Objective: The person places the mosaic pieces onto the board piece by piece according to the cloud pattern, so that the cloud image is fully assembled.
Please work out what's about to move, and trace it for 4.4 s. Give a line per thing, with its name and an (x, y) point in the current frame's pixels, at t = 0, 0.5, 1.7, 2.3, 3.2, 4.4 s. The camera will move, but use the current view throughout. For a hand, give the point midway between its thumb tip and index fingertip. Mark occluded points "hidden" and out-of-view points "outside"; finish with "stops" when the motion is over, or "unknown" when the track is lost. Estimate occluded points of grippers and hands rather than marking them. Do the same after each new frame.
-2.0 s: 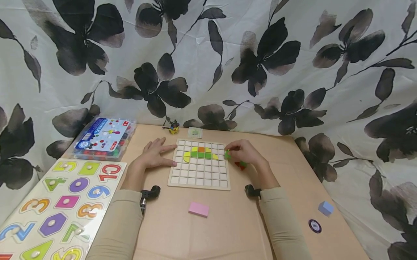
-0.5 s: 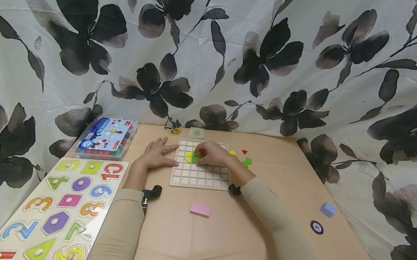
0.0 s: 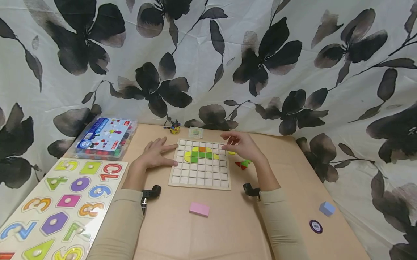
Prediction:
green square tile: (248, 161) (248, 161) (248, 154) (224, 145) (201, 160) (202, 160)
right hand: (220, 143) (241, 151) (249, 152) (225, 143) (201, 161) (231, 150)

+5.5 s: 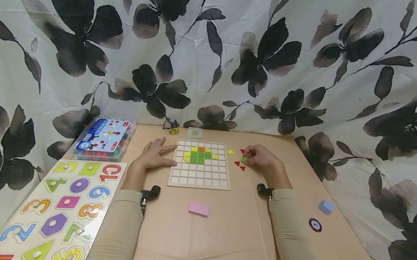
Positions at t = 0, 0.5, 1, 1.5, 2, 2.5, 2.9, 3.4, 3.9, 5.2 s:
green square tile: (244, 159) (238, 146) (221, 150) (210, 157) (208, 160) stops
yellow quarter-circle tile: (231, 152) (231, 152) (231, 152) (231, 152) (231, 152) (231, 152) (231, 152) (230, 152) (230, 154) (215, 161)
right hand: (244, 161) (238, 146) (221, 150) (209, 159) (207, 163) (218, 146) (229, 145) (229, 152) (229, 154) (213, 162)

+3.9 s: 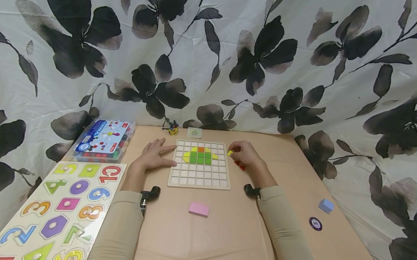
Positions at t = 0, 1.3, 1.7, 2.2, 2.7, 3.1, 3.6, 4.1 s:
yellow quarter-circle tile: (230, 153) (215, 161) stops
red triangle tile: (243, 150) (243, 150) (243, 150) (243, 150) (243, 150) (243, 151) (242, 153) (227, 145)
right hand: (228, 153) (213, 162) (212, 162) (226, 142) (240, 144) (241, 150) (242, 152) (226, 146)

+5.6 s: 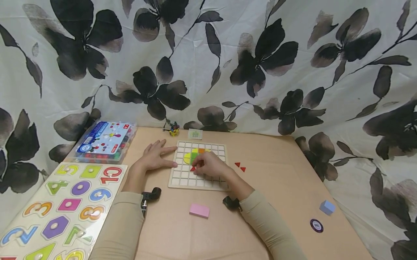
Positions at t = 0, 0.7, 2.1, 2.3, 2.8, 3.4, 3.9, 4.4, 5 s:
red triangle tile: (238, 165) (238, 165) (237, 161) (237, 158) (225, 152) (203, 163) (201, 169) stops
right hand: (191, 171) (221, 151) (235, 162) (234, 160) (224, 153) (201, 165) (199, 170) (199, 172) (217, 154)

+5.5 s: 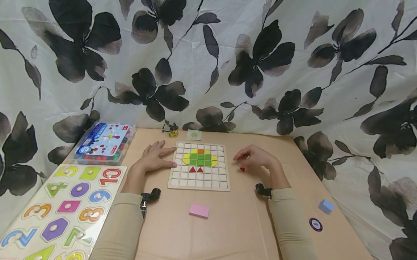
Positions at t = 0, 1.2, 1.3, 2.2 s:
red triangle tile: (242, 170) (238, 164) (236, 164) (209, 164)
right hand: (236, 163) (236, 166) (235, 165) (208, 165)

